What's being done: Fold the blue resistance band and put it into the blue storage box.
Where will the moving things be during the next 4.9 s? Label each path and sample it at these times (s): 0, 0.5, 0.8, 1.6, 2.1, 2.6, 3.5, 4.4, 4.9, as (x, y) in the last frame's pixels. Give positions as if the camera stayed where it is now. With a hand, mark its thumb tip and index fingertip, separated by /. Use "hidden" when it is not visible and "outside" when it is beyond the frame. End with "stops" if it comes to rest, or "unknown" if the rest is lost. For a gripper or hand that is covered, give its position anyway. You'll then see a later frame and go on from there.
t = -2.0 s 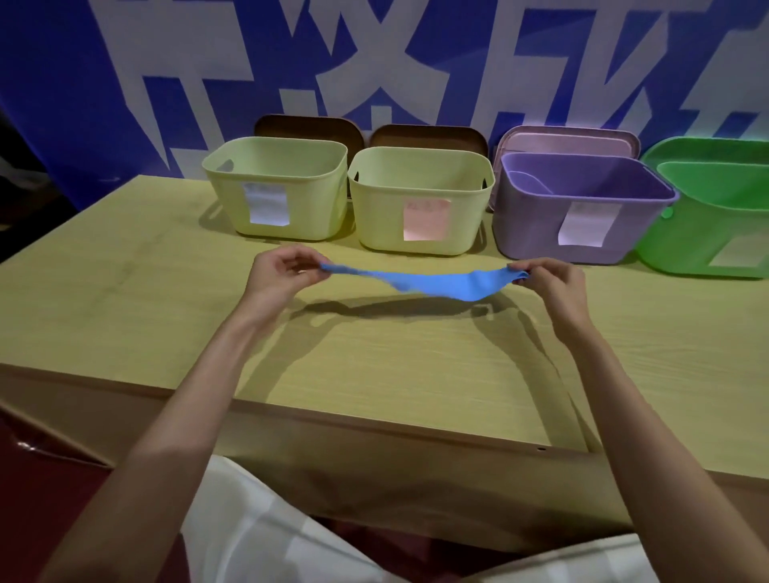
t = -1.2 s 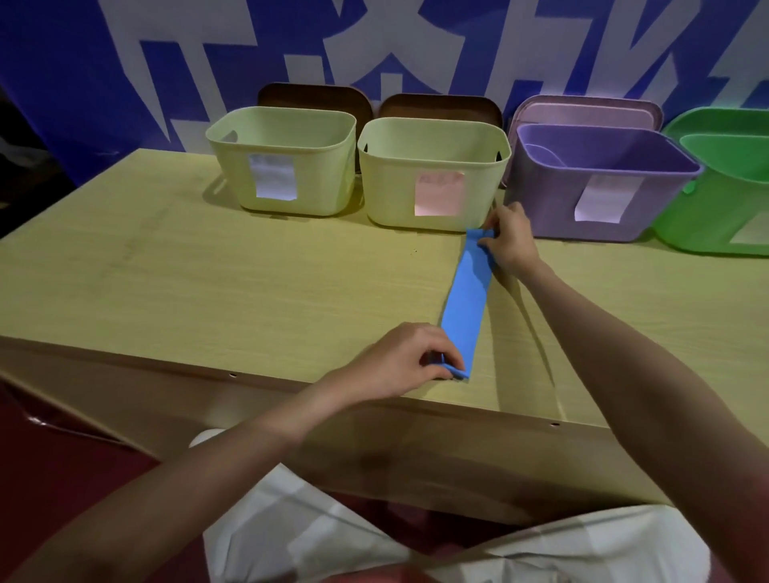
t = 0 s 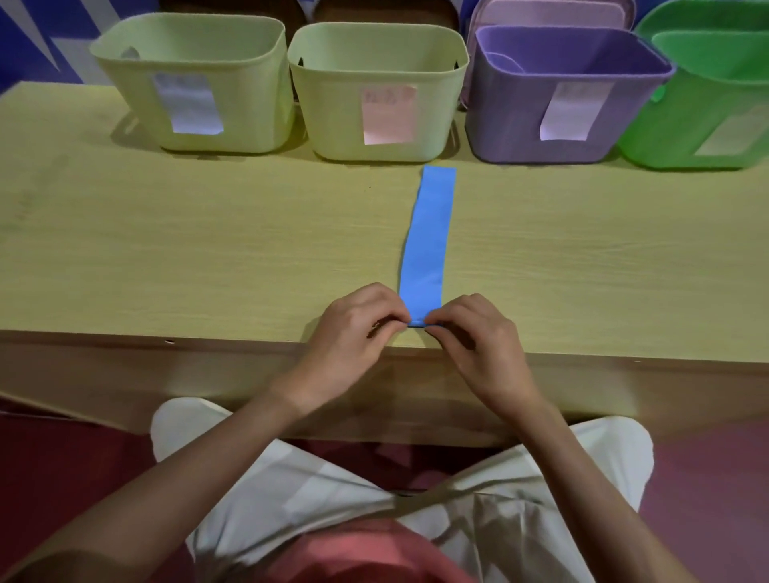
blue resistance band: (427, 245) (427, 248) (427, 249) (429, 244) (432, 238) (432, 235) (435, 238) (449, 239) (444, 222)
left hand: (403, 320)/(405, 318) (386, 328)/(405, 324) (379, 341)/(402, 325) (408, 341)/(406, 302) (408, 321)/(414, 273) (403, 313)/(411, 269) (413, 283)/(412, 281) (429, 222)/(442, 229) (425, 195)/(437, 200)
right hand: (430, 325)/(429, 321) (439, 335)/(431, 327) (426, 353)/(430, 323) (425, 349)/(432, 302) (433, 316)/(435, 295) (438, 297)/(435, 296) (439, 290)/(434, 287) (462, 228)/(455, 230) (452, 219)/(454, 181)

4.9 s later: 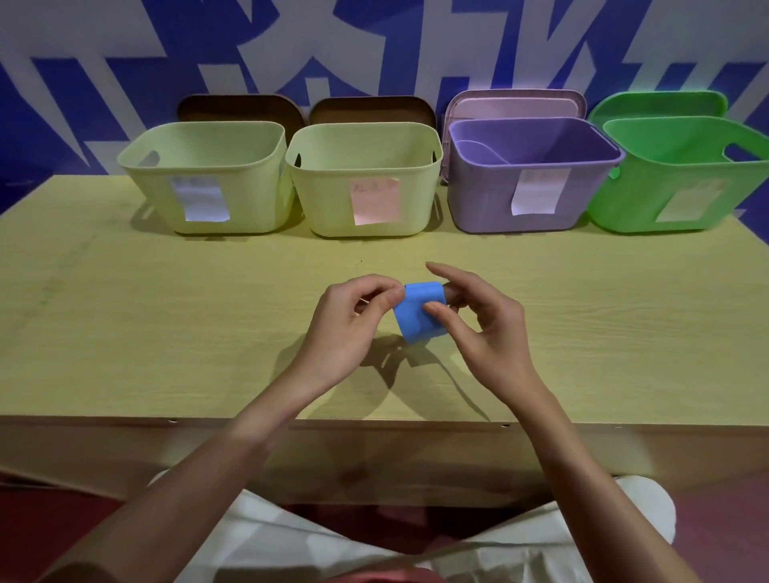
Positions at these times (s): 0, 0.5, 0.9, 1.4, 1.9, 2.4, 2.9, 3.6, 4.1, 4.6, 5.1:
blue resistance band: (419, 310) (421, 304) (421, 303) (416, 294) (419, 298) (421, 295) (420, 306) (421, 312) (413, 304) (414, 309) (413, 314)
left hand: (401, 288)/(411, 293) (406, 282)/(408, 298) (401, 272)/(395, 306) (395, 261)/(393, 289) (398, 263)/(396, 298) (395, 246)/(399, 295) (400, 266)/(392, 298) (403, 255)/(395, 308) (387, 252)/(387, 290) (389, 257)/(389, 301) (384, 263)/(384, 297)
right hand: (428, 305)/(426, 274) (433, 288)/(429, 284) (433, 291)/(431, 282) (420, 286)/(427, 267) (423, 280)/(426, 279) (425, 279)/(423, 242) (419, 287)/(419, 290) (424, 292)/(421, 286) (414, 290)/(415, 252) (415, 286)/(410, 280) (410, 295)/(410, 262)

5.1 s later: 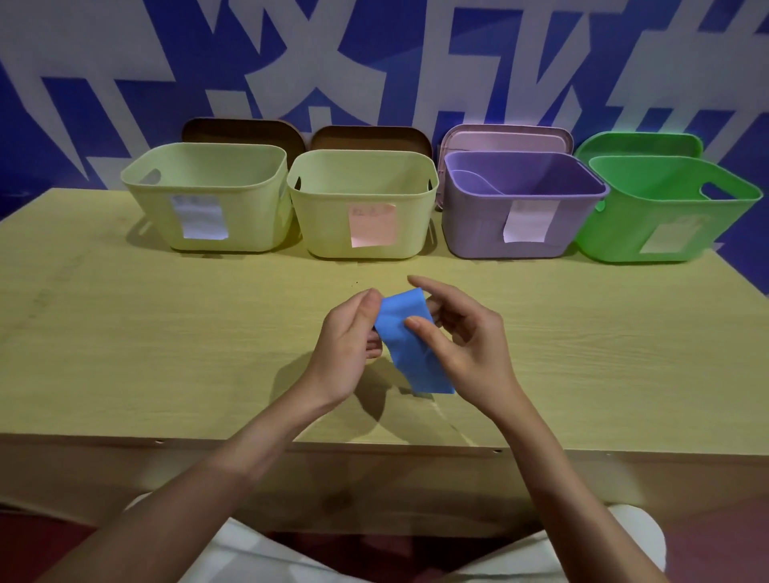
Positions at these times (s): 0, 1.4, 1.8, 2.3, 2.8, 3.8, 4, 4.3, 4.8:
blue resistance band: (408, 338) (430, 363) (417, 358) (416, 351) (412, 341) (414, 330) (413, 330) (409, 311) (415, 326)
left hand: (381, 287)/(381, 320) (403, 307)/(401, 349) (382, 292)/(390, 345) (387, 291)/(381, 336) (384, 289)/(382, 332) (380, 284)/(397, 325) (387, 296)/(390, 333) (380, 277)/(395, 307) (399, 303)/(393, 334)
right hand: (406, 319)/(407, 286) (424, 329)/(421, 333) (411, 334)/(415, 295) (407, 328)/(410, 299) (412, 324)/(409, 307) (413, 313)/(416, 293) (408, 315)/(411, 286) (413, 312)/(418, 270) (411, 318)/(414, 298)

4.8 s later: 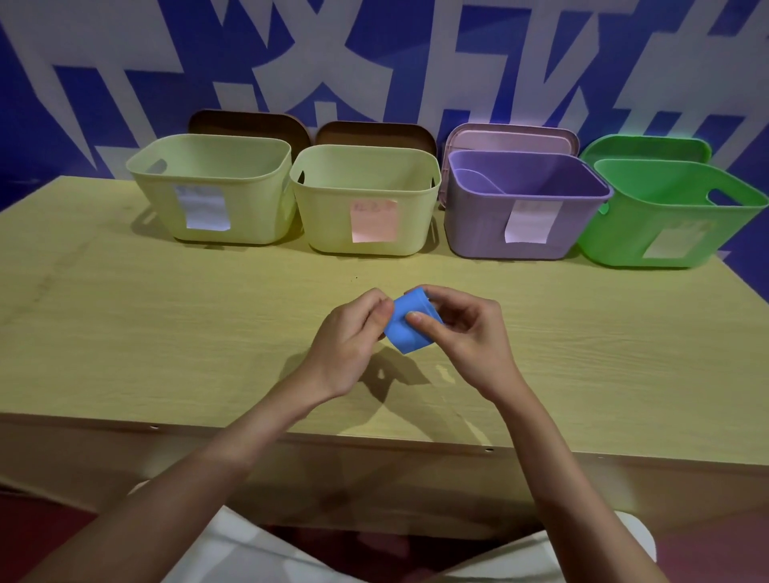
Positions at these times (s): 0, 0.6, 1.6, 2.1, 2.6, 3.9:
blue resistance band: (410, 320) (405, 298) (354, 344) (316, 332) (267, 246) (239, 180)
left hand: (394, 297)/(387, 327) (384, 277)/(394, 302) (353, 340)/(373, 353) (313, 331)/(331, 333) (266, 258)/(266, 254) (245, 190)/(240, 187)
right hand: (406, 313)/(409, 292) (409, 300)/(412, 265) (364, 339)/(367, 326) (331, 331)/(325, 307) (303, 214)/(317, 182) (267, 147)/(273, 122)

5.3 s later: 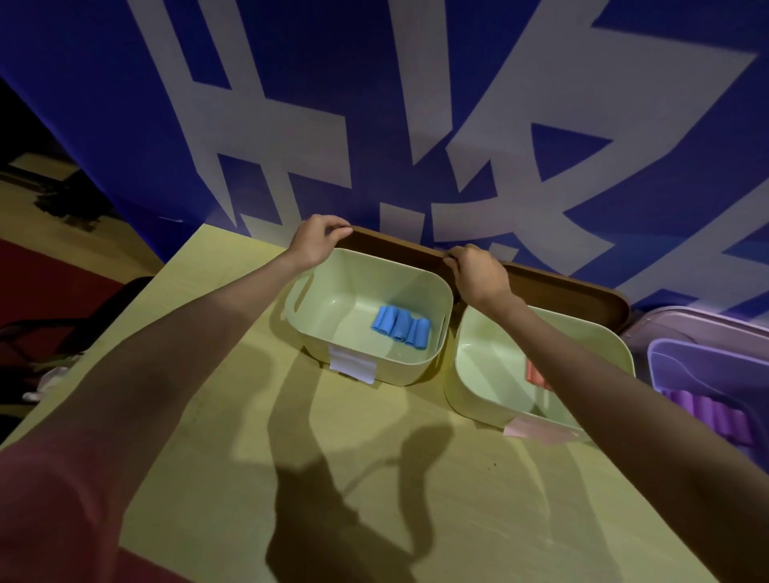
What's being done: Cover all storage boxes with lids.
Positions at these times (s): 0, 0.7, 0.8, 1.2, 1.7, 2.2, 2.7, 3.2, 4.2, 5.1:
brown box lid: (398, 250) (373, 288) (374, 291) (362, 300) stops
brown box lid: (567, 296) (567, 296) (567, 296) (567, 296) (567, 296) (567, 296) (567, 296) (567, 296) (544, 294) (573, 357)
left hand: (349, 228)/(348, 223) (299, 269)/(290, 264) (298, 282)/(278, 276) (297, 307)/(281, 299) (286, 317)/(289, 317) (295, 320)/(291, 309) (293, 321)/(283, 313) (305, 298)/(284, 277) (498, 276)/(496, 269) (483, 363)/(487, 346)
right hand: (447, 254)/(447, 253) (419, 338)/(420, 317) (417, 349)/(418, 331) (396, 306)/(408, 276) (385, 312)/(406, 280) (379, 318)/(398, 281) (380, 320)/(398, 282) (453, 296)/(469, 272) (607, 307)/(600, 300) (638, 416)/(630, 396)

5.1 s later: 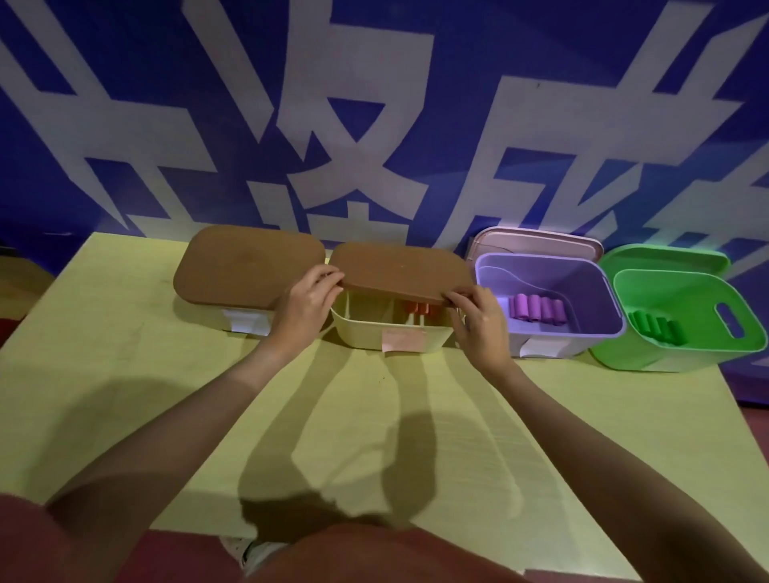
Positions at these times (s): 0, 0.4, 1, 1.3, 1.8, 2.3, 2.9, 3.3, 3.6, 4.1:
brown box lid: (401, 270) (397, 282) (395, 284) (395, 288) (397, 288) (393, 285) (408, 290) stops
pale pink box lid: (536, 244) (536, 244) (536, 244) (536, 244) (536, 244) (536, 244) (536, 244) (517, 245) stops
left hand: (338, 289)/(340, 276) (332, 307)/(338, 294) (339, 317)/(354, 292) (337, 325)/(353, 302) (368, 310)/(357, 286) (367, 317)/(352, 257) (443, 260)/(429, 242) (494, 251)/(480, 236) (495, 252)/(486, 242) (485, 242)/(482, 244)
right hand: (453, 304)/(451, 293) (421, 334)/(424, 285) (419, 327)/(418, 287) (422, 331)/(419, 294) (422, 298)/(431, 283) (429, 281)/(437, 257) (518, 257)/(528, 237) (568, 258)/(580, 248) (577, 253)/(580, 240) (576, 255)/(568, 244)

